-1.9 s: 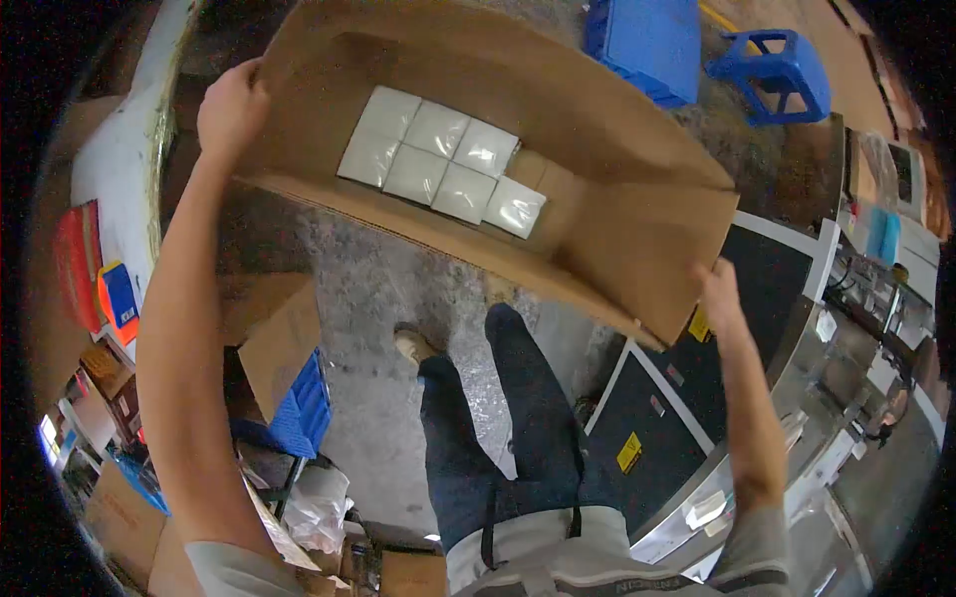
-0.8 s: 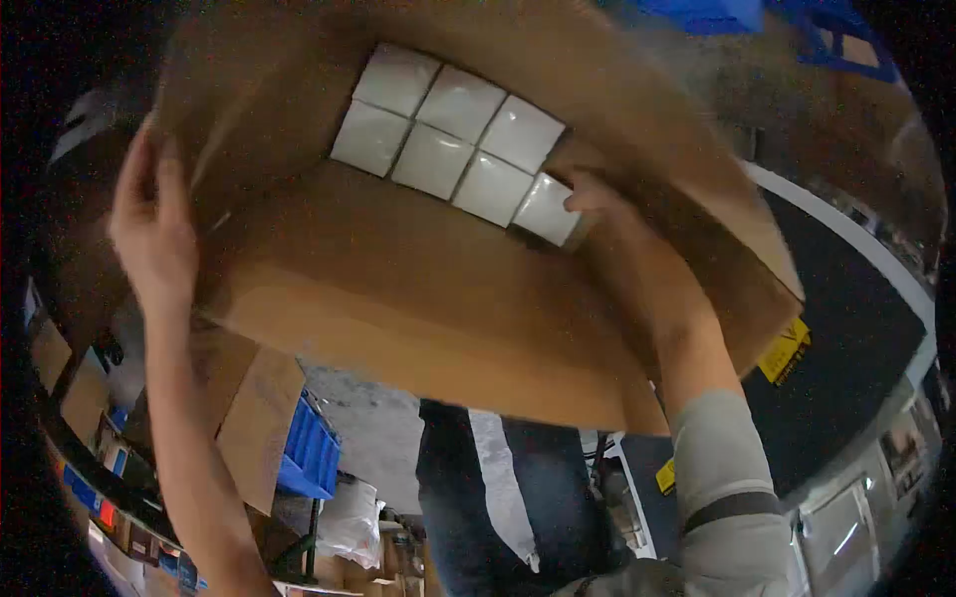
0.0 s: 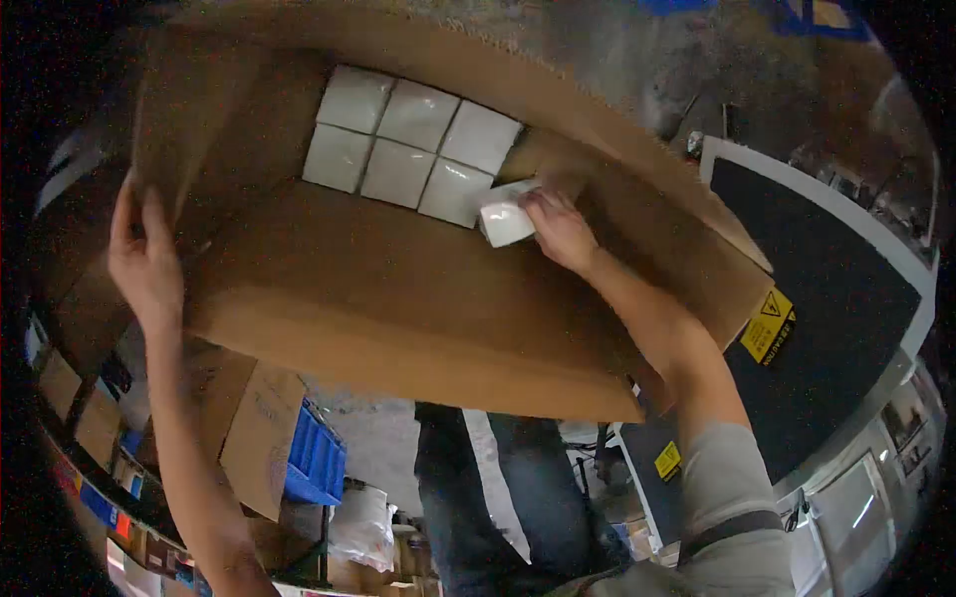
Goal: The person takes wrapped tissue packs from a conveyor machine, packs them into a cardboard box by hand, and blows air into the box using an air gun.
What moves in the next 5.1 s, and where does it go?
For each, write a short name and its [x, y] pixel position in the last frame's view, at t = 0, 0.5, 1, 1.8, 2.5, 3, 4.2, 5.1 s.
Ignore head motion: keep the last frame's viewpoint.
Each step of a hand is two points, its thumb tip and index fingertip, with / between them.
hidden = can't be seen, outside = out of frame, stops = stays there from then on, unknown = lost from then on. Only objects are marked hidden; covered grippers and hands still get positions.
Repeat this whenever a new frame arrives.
large open cardboard box: [441, 216] [445, 200] [456, 193] [456, 193] [359, 142] [204, 16] stops
white wrapped tissue pack: [509, 215] hidden [386, 451] outside stops
left hand: [147, 193]/[134, 169] [122, 215]/[113, 189] [124, 216]/[115, 191] [126, 197]/[119, 170] [402, 527]/[397, 512] outside/[411, 575] outside/[445, 596] [597, 579]/[592, 576]
right hand: [540, 227]/[530, 206] [644, 382]/[651, 400] [570, 286]/[575, 249] [698, 368]/[751, 346] [548, 344]/[538, 325] outside/[282, 575] outside [525, 586]/[522, 584]

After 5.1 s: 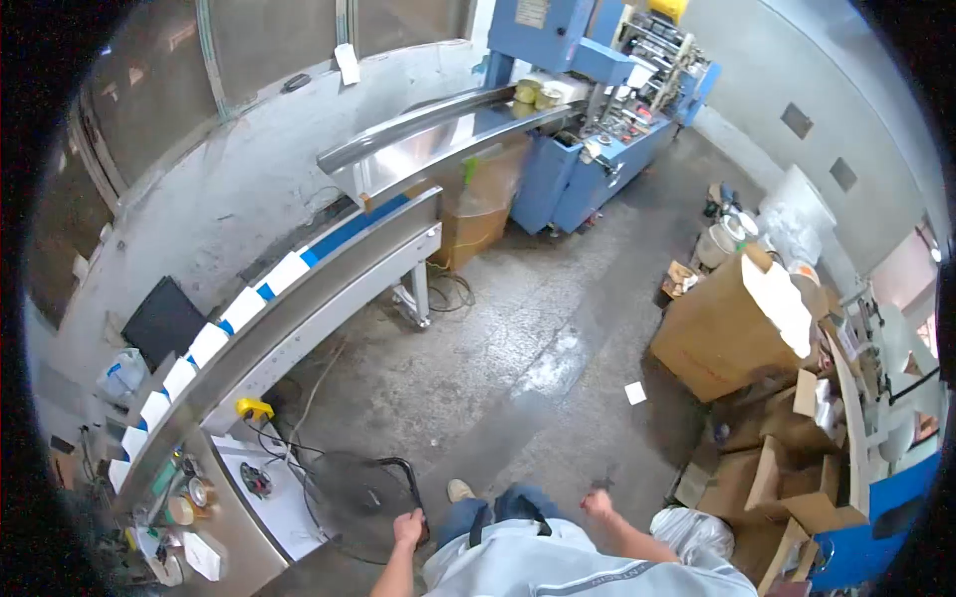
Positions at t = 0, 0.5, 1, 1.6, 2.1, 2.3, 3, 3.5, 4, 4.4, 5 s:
green air gun with hose: hidden [469, 169] [487, 195] [528, 260] outside outside hidden hidden hidden hidden hidden
left hand: [420, 511]/[421, 522] [414, 497]/[413, 500] [446, 435]/[452, 441] [488, 407]/[484, 414] outside outside unknown
right hand: [580, 503]/[582, 504] [492, 221]/[496, 227] [471, 179]/[475, 179] [521, 285]/[519, 284] outside outside unknown

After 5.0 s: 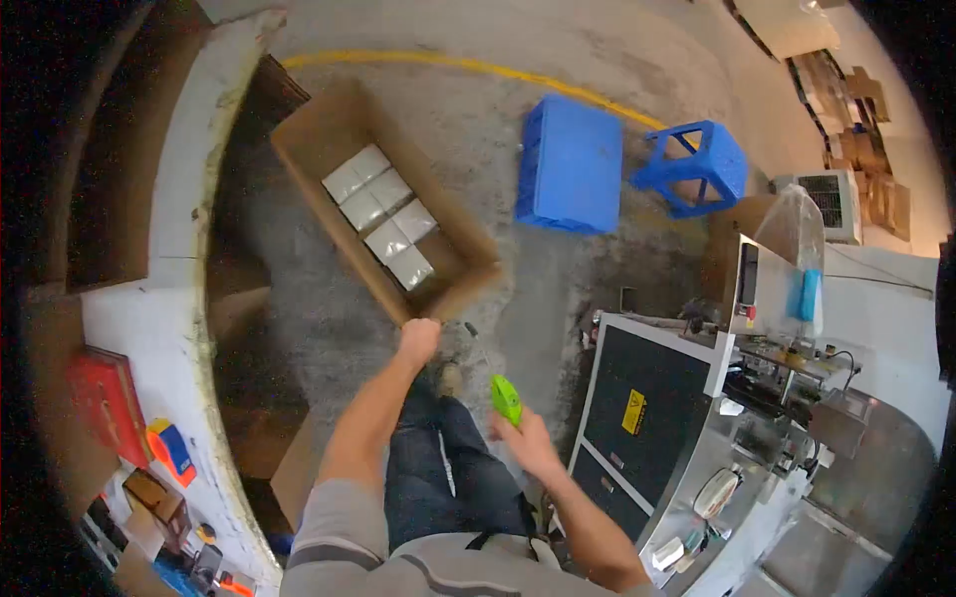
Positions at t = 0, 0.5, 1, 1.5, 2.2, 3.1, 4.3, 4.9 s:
large open cardboard box: [385, 206] [376, 255] [393, 255] [396, 240] [393, 243] [401, 243] [419, 225] [420, 223]
green air gun with hose: [506, 400] [450, 377] [417, 314] [420, 275] [430, 270] [441, 260] [561, 209] [569, 224]
left hand: [430, 336]/[430, 331] [337, 397]/[338, 392] [348, 413]/[347, 410] [337, 374]/[344, 359] [344, 363]/[352, 351] [359, 380]/[366, 369] [376, 200]/[379, 191] [387, 183]/[390, 178]
right hand: [494, 418]/[497, 423] [447, 417]/[480, 421] [416, 346]/[438, 360] [416, 309]/[428, 320] [441, 293]/[452, 301] [449, 289]/[453, 291] [553, 241]/[562, 267] [560, 256]/[573, 286]

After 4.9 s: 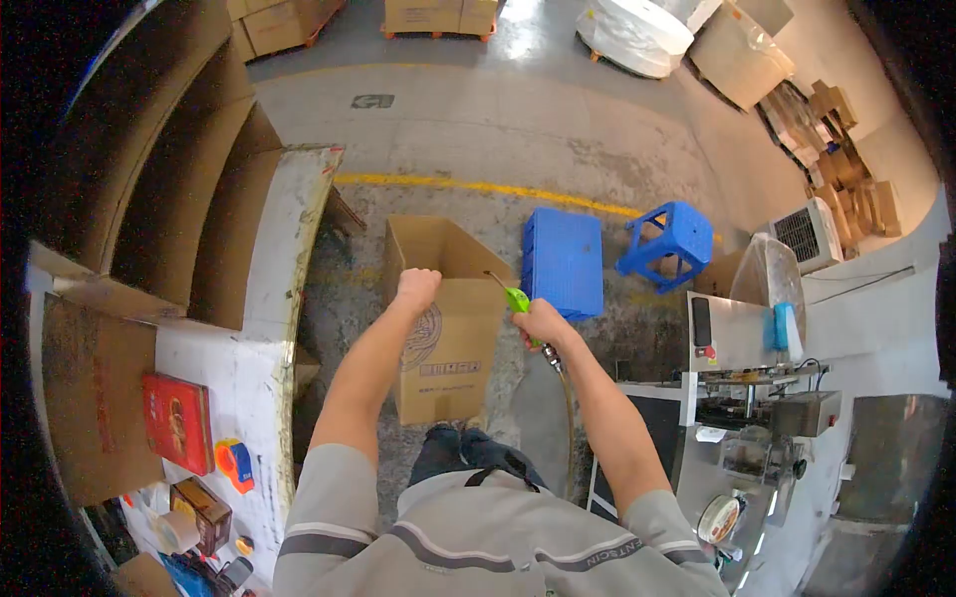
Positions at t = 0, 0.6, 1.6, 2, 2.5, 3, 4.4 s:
large open cardboard box: [445, 316] [447, 320] [441, 334] [440, 331] [441, 334] [444, 333] [459, 344]
green air gun with hose: [518, 301] [509, 311] [494, 337] [494, 326] [500, 316] [521, 320] [500, 354]
left hand: [429, 287]/[430, 284] [439, 309]/[440, 303] [437, 369]/[440, 359] [435, 366]/[438, 360] [435, 363]/[439, 354] [430, 367]/[435, 356] [442, 395]/[444, 382]
right hand: [516, 318]/[524, 332] [508, 325]/[516, 336] [503, 345]/[510, 350] [497, 341]/[505, 345] [498, 331]/[507, 338] [512, 336]/[515, 338] [496, 367]/[507, 377]

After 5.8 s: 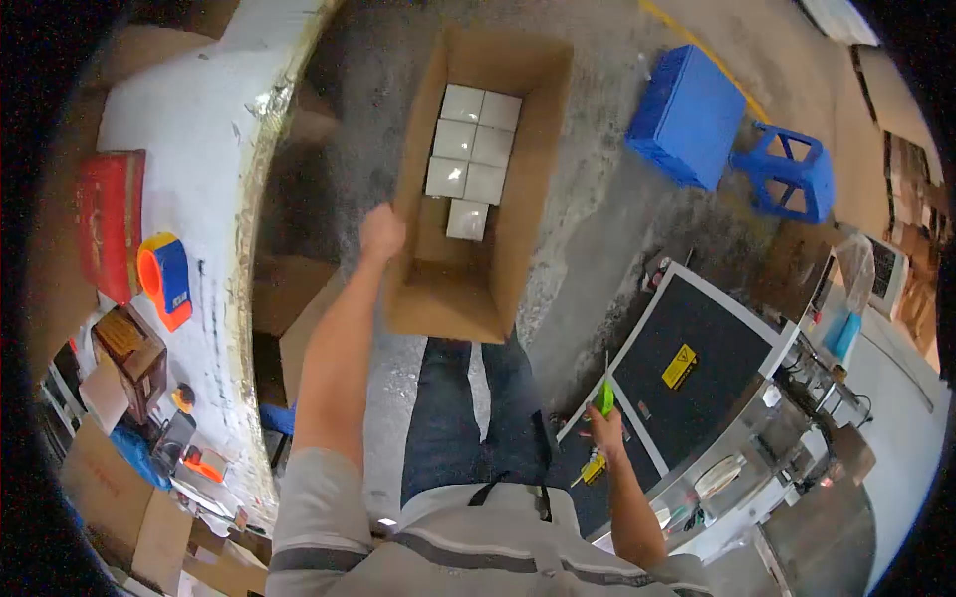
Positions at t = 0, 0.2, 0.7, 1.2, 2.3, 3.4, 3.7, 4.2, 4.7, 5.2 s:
large open cardboard box: [475, 187] [459, 197] [359, 283] [322, 245] [296, 221] [296, 221] [296, 221] [296, 221] [296, 221] hidden
green air gun with hose: [605, 400] [608, 399] [603, 385] [588, 361] [576, 369] outside outside outside outside [447, 590]
left hand: [402, 213]/[389, 219] [384, 238]/[374, 247] [320, 336]/[319, 344] [279, 295]/[268, 298] [327, 321]/[321, 323] outside outside outside outside [492, 566]/[485, 556]
right hand: [589, 407]/[589, 408] [594, 404]/[593, 405] [591, 394]/[591, 391] [576, 371]/[579, 371] [566, 378]/[570, 376] outside outside outside outside [442, 593]/[445, 590]

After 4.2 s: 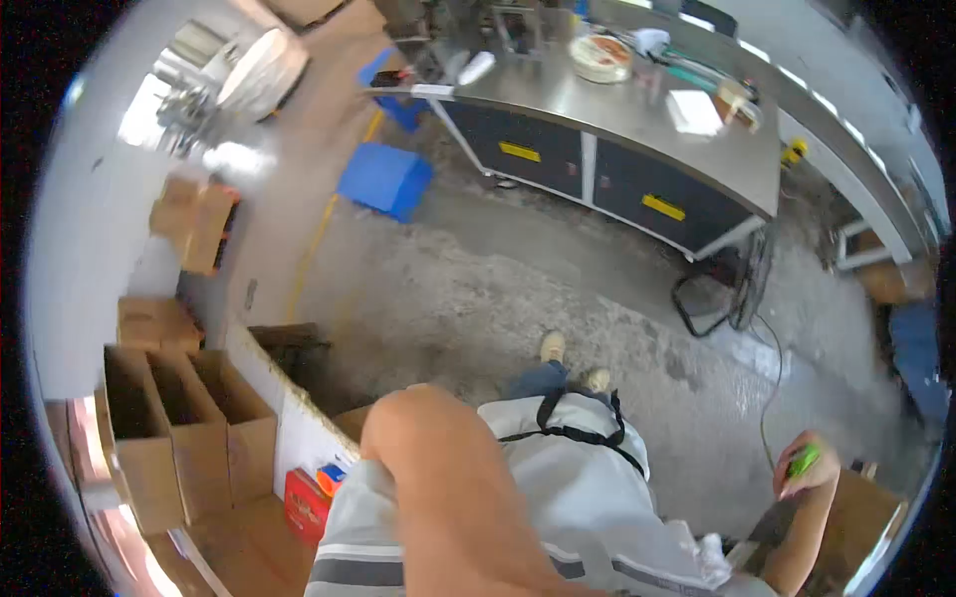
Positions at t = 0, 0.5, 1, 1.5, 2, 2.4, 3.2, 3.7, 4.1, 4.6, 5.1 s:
green air gun with hose: [802, 461] [743, 436] [749, 443] [837, 445] hidden [908, 419] hidden [932, 367] [933, 323] [938, 284] hidden
left hand: [704, 590]/[745, 580] [665, 403]/[665, 388] [643, 364]/[628, 370] [655, 328]/[643, 325] [787, 306]/[778, 311] [813, 323]/[802, 321] [879, 308]/[872, 309] [900, 292]/[896, 295] [911, 301]/[907, 304] [910, 305]/[906, 308] [919, 305]/[915, 309]
right hand: [780, 493]/[783, 478] [742, 459]/[757, 447] [748, 453]/[752, 446] [835, 441]/[839, 437] unknown

